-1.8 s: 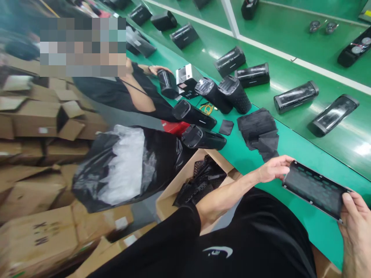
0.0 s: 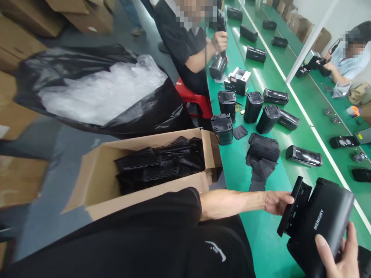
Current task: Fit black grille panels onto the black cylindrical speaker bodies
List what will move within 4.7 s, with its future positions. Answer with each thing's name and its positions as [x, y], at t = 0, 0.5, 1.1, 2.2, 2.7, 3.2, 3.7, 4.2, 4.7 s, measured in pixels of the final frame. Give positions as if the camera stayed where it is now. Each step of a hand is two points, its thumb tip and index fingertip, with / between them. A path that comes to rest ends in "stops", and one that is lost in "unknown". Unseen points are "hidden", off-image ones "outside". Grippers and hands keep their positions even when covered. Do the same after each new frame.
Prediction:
black perforated grille panel: [293, 207] [291, 207] [292, 211] [291, 231] [278, 235] [268, 238] [256, 251] [249, 253] [263, 243]
black cylindrical speaker body: hidden [311, 216] [309, 216] [309, 227] [302, 231] [283, 230] [274, 241] [268, 245] [264, 243]
left hand: [291, 204]/[302, 207] [294, 205]/[307, 209] [301, 205]/[309, 205] [293, 201]/[306, 184] [286, 216]/[289, 190] [269, 212]/[279, 193] [260, 223]/[268, 205] [253, 227]/[262, 207] [265, 214]/[262, 207]

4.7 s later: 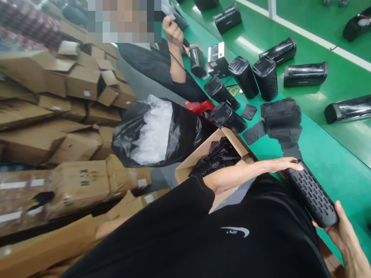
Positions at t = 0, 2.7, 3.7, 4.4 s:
black perforated grille panel: hidden [325, 173] [325, 181] [328, 186]
black mesh cloth piece: [254, 133] [265, 148] [329, 180] [331, 186]
left hand: [304, 170]/[302, 164] [267, 146]/[266, 151] [326, 169]/[326, 166] [321, 167]/[315, 161]

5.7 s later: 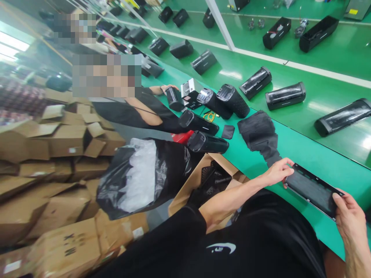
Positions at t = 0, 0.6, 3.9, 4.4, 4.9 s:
black perforated grille panel: [313, 190] [314, 190] [319, 169] [346, 183] [347, 183]
black cylindrical speaker body: [342, 117] [342, 117] hidden outside [365, 191]
left hand: [296, 172]/[293, 167] [296, 175]/[293, 168] [310, 174]/[336, 161] [352, 194]/[362, 155] [356, 192]/[351, 155]

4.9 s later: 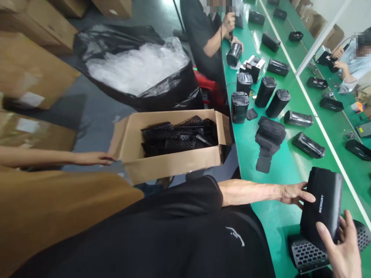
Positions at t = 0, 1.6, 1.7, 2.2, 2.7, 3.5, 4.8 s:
black perforated grille panel: [306, 205] hidden hidden [285, 223] [275, 215] hidden hidden
black cylindrical speaker body: [322, 205] [300, 217] [295, 216] [296, 222] [283, 215] hidden hidden
left hand: [315, 205]/[318, 191] [297, 198]/[301, 185] [293, 207]/[307, 193] [293, 200]/[301, 190] [293, 193]/[291, 190] [288, 167]/[286, 165] [275, 192]/[268, 191]
right hand: [316, 223]/[342, 212] [291, 216]/[310, 217] [285, 221]/[302, 217] [292, 241]/[302, 245] [288, 233]/[291, 237] unknown

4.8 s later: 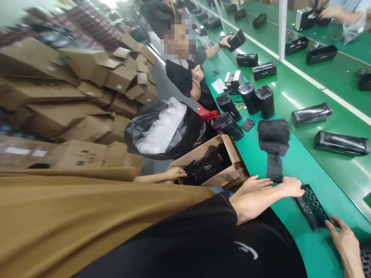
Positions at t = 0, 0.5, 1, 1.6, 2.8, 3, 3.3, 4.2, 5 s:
black perforated grille panel: [312, 207] [311, 208] [312, 210] [305, 204] [322, 215] [325, 223] [327, 227] [330, 230] [332, 227]
black mesh cloth piece: hidden hidden [271, 153] [304, 199] [316, 216] [324, 223] [327, 227] [329, 231] [332, 228]
left hand: [306, 194]/[299, 194] [306, 163]/[302, 164] [277, 153]/[274, 154] [318, 182]/[303, 183] [313, 193]/[311, 187] [320, 196]/[316, 189] [321, 199]/[319, 193] [326, 207]/[321, 199] [326, 199]/[320, 195]

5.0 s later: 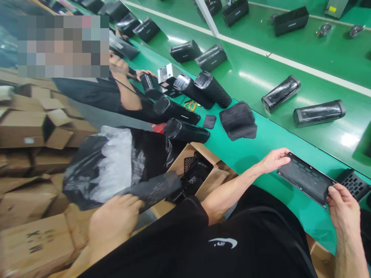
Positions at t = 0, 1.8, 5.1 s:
black perforated grille panel: [308, 179] [307, 163] [306, 160]
black cylindrical speaker body: [319, 113] [319, 113] [321, 155]
black mesh cloth piece: [307, 180] [307, 163] hidden
left hand: [293, 160]/[292, 158] [277, 151]/[299, 151] [309, 143]/[316, 144]
right hand: [329, 187]/[333, 187] [324, 175]/[330, 179] [312, 184]/[363, 161]

